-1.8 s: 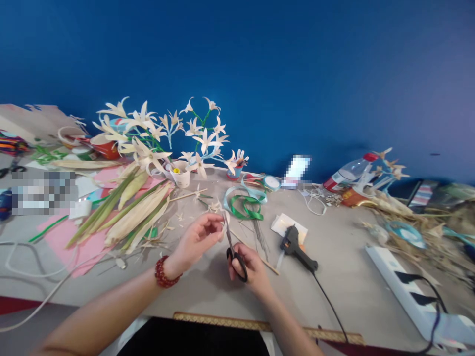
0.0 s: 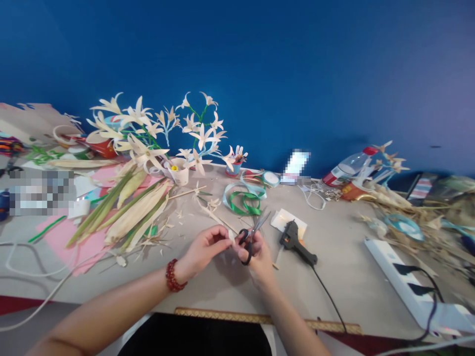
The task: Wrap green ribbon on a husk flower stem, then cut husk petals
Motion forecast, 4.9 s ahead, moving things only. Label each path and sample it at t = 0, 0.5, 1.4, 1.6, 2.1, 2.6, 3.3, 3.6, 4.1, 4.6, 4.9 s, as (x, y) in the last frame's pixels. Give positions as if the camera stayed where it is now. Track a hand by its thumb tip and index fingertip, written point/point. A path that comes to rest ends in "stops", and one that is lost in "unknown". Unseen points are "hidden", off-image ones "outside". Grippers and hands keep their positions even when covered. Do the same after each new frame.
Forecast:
black-handled scissors: (249, 238) (231, 249) (231, 250) (230, 250) (231, 250) (232, 250) (246, 238) (245, 241) (245, 238) (230, 252) (229, 251)
small husk petal piece: (232, 238) (218, 219) (222, 225) (221, 225) (221, 226) (221, 227) (229, 246) (227, 247) (229, 237) (218, 224) (219, 225)
left hand: (233, 241)/(230, 242) (218, 222)/(215, 225) (223, 229)/(220, 232) (223, 230)/(220, 233) (222, 230)/(219, 232) (220, 229)/(218, 232) (226, 249)/(224, 248) (227, 241)/(230, 236) (231, 238)/(227, 240) (219, 227)/(216, 229) (220, 229)/(217, 230)
right hand: (234, 246)/(242, 240) (229, 256)/(230, 256) (228, 257)/(229, 258) (228, 257)/(230, 258) (229, 257)/(231, 260) (229, 255)/(234, 259) (232, 248)/(237, 239) (231, 250)/(237, 241) (231, 247)/(238, 241) (226, 261)/(230, 257) (225, 262)/(231, 257)

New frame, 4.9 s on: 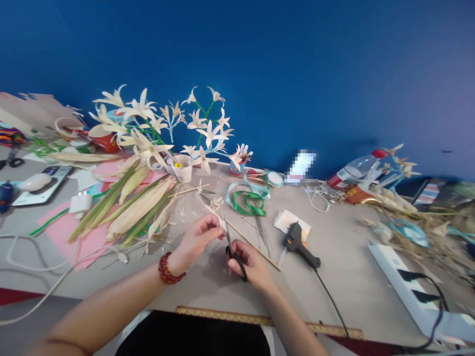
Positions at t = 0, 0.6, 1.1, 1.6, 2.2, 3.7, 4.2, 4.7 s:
black-handled scissors: (232, 252) (233, 252) (233, 252) (234, 252) (234, 252) (224, 262) stops
right hand: (229, 263)/(234, 257) (229, 263)/(234, 258) (229, 262)/(236, 259) (229, 263)/(235, 259) (229, 261)/(236, 260) (232, 275)/(237, 261) (233, 230)/(231, 233) (231, 231)/(231, 235)

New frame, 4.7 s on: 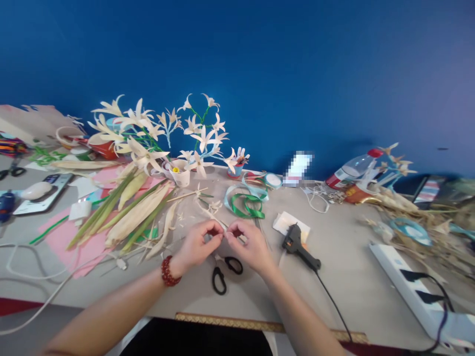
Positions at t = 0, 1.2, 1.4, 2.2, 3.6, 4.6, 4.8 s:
small husk petal piece: (224, 232) (227, 229) (224, 233) (215, 230) (219, 234) (222, 236) (218, 232)
left hand: (222, 235)/(223, 239) (220, 231)/(222, 232) (222, 234)/(221, 241) (213, 228)/(214, 236) (219, 235)/(219, 243) stops
right hand: (229, 234)/(229, 238) (234, 231)/(234, 237) (228, 235)/(228, 241) (235, 233)/(233, 238) (241, 227)/(238, 227) (228, 234)/(227, 238) (242, 225)/(239, 226)

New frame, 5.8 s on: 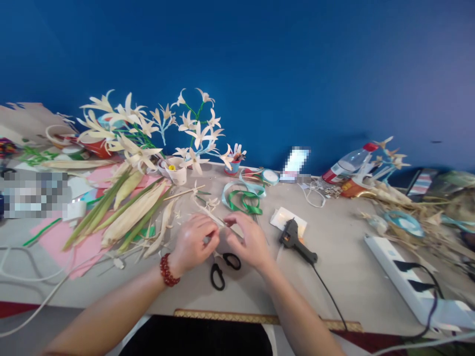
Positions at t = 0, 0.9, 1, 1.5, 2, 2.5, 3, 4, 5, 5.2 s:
right hand: (230, 229)/(226, 224) (222, 234)/(219, 233) (222, 232)/(221, 234) (227, 231)/(224, 226) (234, 227)/(230, 225) (236, 224)/(234, 226) (236, 224)/(233, 226) (227, 236)/(228, 232) (237, 218)/(236, 216) (233, 221)/(230, 214)

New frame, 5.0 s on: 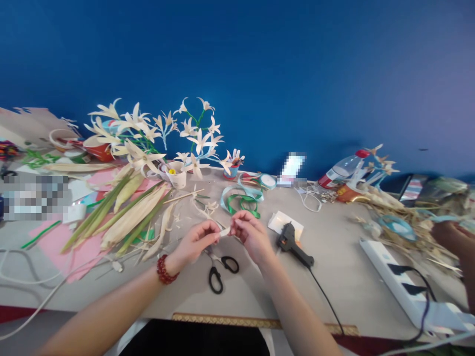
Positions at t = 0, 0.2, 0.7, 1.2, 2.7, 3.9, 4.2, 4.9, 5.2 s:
black-handled scissors: (218, 266) (218, 266) (218, 266) (217, 267) (225, 262) (224, 261) (225, 260) (228, 260) (237, 253)
small husk petal piece: (224, 232) (224, 233) (224, 234) (215, 221) (215, 229) stops
left hand: (220, 233)/(218, 237) (220, 233)/(219, 236) (222, 235)/(223, 236) (213, 225)/(211, 225) (215, 232)/(213, 234) (215, 233)/(212, 235) (215, 233)/(211, 235) (215, 235)/(212, 236) (214, 230)/(213, 231)
right hand: (236, 221)/(235, 220) (232, 224)/(230, 217) (226, 229)/(227, 224) (225, 286)/(230, 268) (223, 271)/(228, 266) (223, 269)/(228, 267) (224, 270)/(230, 268) (224, 269)/(233, 267) (229, 262)/(239, 258)

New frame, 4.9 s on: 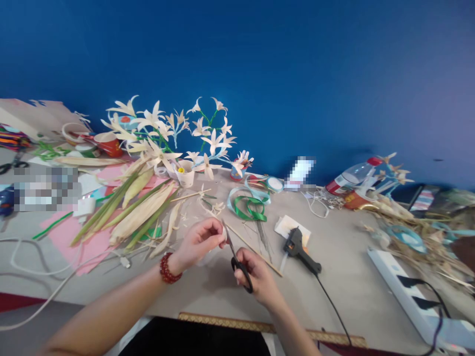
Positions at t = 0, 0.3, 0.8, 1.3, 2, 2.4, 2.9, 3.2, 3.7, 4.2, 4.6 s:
black-handled scissors: (237, 262) (246, 255) (236, 264) (232, 261) (230, 259) (231, 259) (232, 260) (240, 258) (235, 275) stops
small husk petal piece: (225, 233) (224, 230) (226, 229) (225, 229) (224, 228) (224, 228) (223, 229) (221, 225) (203, 197) (211, 205) (206, 226)
narrow pale husk strip: (211, 213) (211, 213) (211, 213) (211, 213) (211, 213) (211, 213) (211, 213) (211, 213) (211, 213) (223, 224) (221, 220)
left hand: (226, 236)/(221, 238) (224, 231)/(222, 232) (226, 230)/(222, 231) (227, 230)/(221, 232) (226, 230)/(221, 233) (225, 230)/(221, 232) (225, 230)/(221, 232) (222, 226)/(219, 228) (205, 202)/(203, 199) (210, 209)/(212, 209) (203, 226)/(208, 227)
right hand: (234, 271)/(240, 270) (238, 264)/(246, 261) (231, 270)/(240, 270) (226, 268)/(234, 267) (224, 266)/(234, 267) (224, 265)/(233, 266) (227, 266)/(234, 267) (231, 264)/(244, 266) (245, 286)/(245, 277) (229, 237)/(229, 236) (219, 218)/(221, 219)

